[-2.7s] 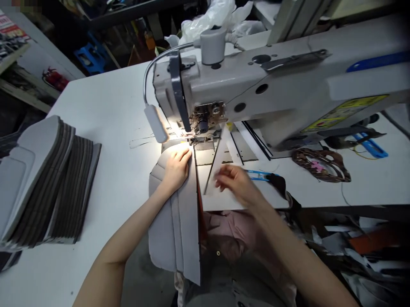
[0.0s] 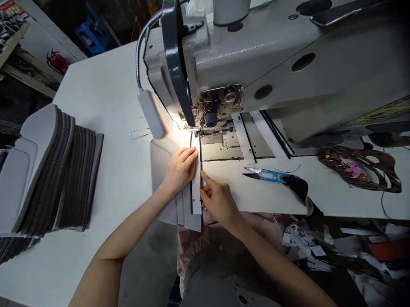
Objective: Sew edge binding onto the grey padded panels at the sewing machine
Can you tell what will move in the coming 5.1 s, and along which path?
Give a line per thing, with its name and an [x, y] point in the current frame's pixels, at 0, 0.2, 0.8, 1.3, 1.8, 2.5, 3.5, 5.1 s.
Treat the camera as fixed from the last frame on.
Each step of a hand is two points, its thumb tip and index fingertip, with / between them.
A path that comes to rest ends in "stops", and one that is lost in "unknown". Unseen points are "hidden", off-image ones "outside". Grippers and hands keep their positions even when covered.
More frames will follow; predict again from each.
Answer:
grey padded panel: [173, 177] [172, 172] [172, 157] [172, 149] [173, 142] [172, 142] [174, 132] hidden
white binding strip with black edge: [196, 171] [196, 167] [196, 156] [195, 149] [195, 142] [195, 143] [195, 135] hidden
left hand: [194, 160]/[202, 153] [195, 163]/[202, 156] [195, 152]/[202, 149] [195, 153]/[201, 150] [197, 153]/[200, 153] [193, 165]/[202, 162] [188, 145]/[198, 144] unknown
right hand: [203, 189]/[195, 172] [203, 183]/[195, 168] [198, 195]/[196, 175] [196, 184]/[198, 163] [200, 171]/[203, 151] [201, 173]/[199, 177] [205, 157]/[198, 156] [203, 153]/[199, 151]

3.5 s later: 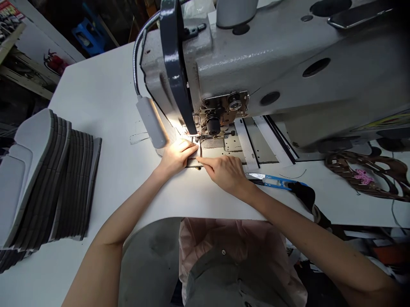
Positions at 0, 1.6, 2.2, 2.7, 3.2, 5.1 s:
grey padded panel: [174, 136] hidden [132, 229] [127, 288] [194, 270] hidden
white binding strip with black edge: [195, 140] hidden [129, 207] hidden hidden hidden
black and orange fabric piece: hidden hidden [178, 286] [60, 225] [159, 221] [150, 164]
long grey padded panel: hidden outside outside outside outside [173, 233]
right hand: [207, 163]/[199, 161] [205, 158]/[200, 156] [147, 215]/[133, 193] [72, 192]/outside [151, 188]/[146, 172] [203, 171]/[199, 178]

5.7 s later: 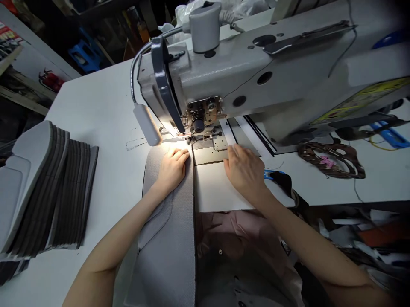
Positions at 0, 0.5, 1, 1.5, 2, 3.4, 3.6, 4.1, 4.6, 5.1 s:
black and orange fabric piece: [196, 223] [146, 178] [145, 177] [145, 178] [144, 174] hidden hidden hidden hidden hidden
long grey padded panel: [167, 226] [167, 226] [164, 227] [166, 225] [166, 211] [166, 183] [166, 177] [165, 167] [163, 158] [162, 156]
white binding strip with black edge: [230, 138] [221, 153] [192, 214] [195, 215] [194, 199] [193, 171] [192, 167] [192, 159] [191, 153] [190, 149]
left hand: [183, 160]/[192, 156] [182, 160]/[192, 154] [183, 163]/[192, 157] [190, 164]/[194, 162] [189, 156]/[193, 156] [191, 154]/[191, 158] [190, 156]/[192, 159] [191, 158]/[193, 160] [190, 149]/[189, 154] [192, 160]/[192, 163]
right hand: [228, 158]/[223, 156] [217, 176]/[215, 173] [189, 258]/[181, 238] [196, 223]/[190, 218] [197, 210]/[194, 179] [198, 198]/[194, 171] [198, 192]/[194, 169] [194, 187]/[204, 159] [194, 173]/[203, 146] [197, 165]/[202, 140]

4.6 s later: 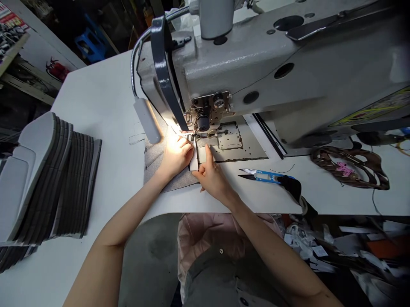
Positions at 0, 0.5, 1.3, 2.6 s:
long grey padded panel: [164, 155] [163, 153] [162, 153] [164, 138]
white binding strip with black edge: [193, 150] [193, 147] [193, 147] [191, 140]
left hand: [193, 146]/[192, 152] [194, 158]/[194, 162] [189, 166]/[199, 164] [185, 150]/[192, 148]
right hand: [196, 172]/[206, 144] [199, 163]/[206, 137] [205, 175]/[201, 181] [202, 154]/[193, 147]

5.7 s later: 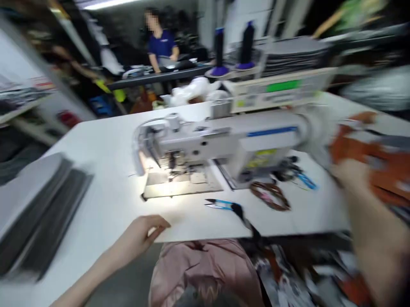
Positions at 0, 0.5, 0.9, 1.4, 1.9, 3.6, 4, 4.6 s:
grey padded panel: [26, 192] [15, 200] [36, 210] [130, 263] [142, 259] [144, 240] [144, 243] [145, 239]
black and orange fabric piece: hidden hidden hidden [152, 187] [158, 180] [171, 254] [165, 176] [170, 233]
left hand: [162, 223]/[168, 230] [28, 226]/[11, 221] [31, 235]/[48, 210] [141, 223]/[150, 216] [152, 183]/[157, 177] unknown

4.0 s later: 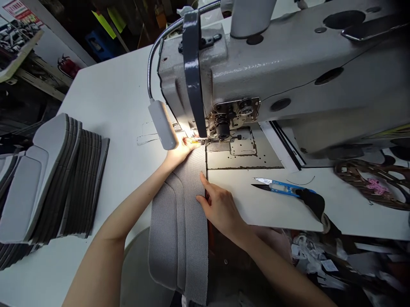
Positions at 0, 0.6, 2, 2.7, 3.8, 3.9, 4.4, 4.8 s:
grey padded panel: [179, 222] [195, 227] [171, 234] [181, 220] [183, 196] [183, 191] [182, 173] [182, 164]
black and orange fabric piece: [195, 142] [209, 214] hidden hidden hidden hidden hidden hidden
white binding strip with black edge: hidden hidden [206, 220] [203, 213] [201, 186] [201, 182] [203, 170] [203, 162]
left hand: [199, 144]/[195, 142] [196, 164]/[207, 158] [198, 165]/[202, 163] [199, 165]/[206, 163] [200, 165]/[207, 160] [200, 162]/[207, 157] [200, 170]/[209, 165] [201, 161]/[207, 159]
right hand: [200, 196]/[198, 174] [234, 172]/[231, 172] [204, 165]/[202, 170] [213, 238]/[211, 245] [207, 209]/[202, 190] [206, 213]/[204, 192] [210, 206]/[203, 187] [206, 203]/[204, 185]

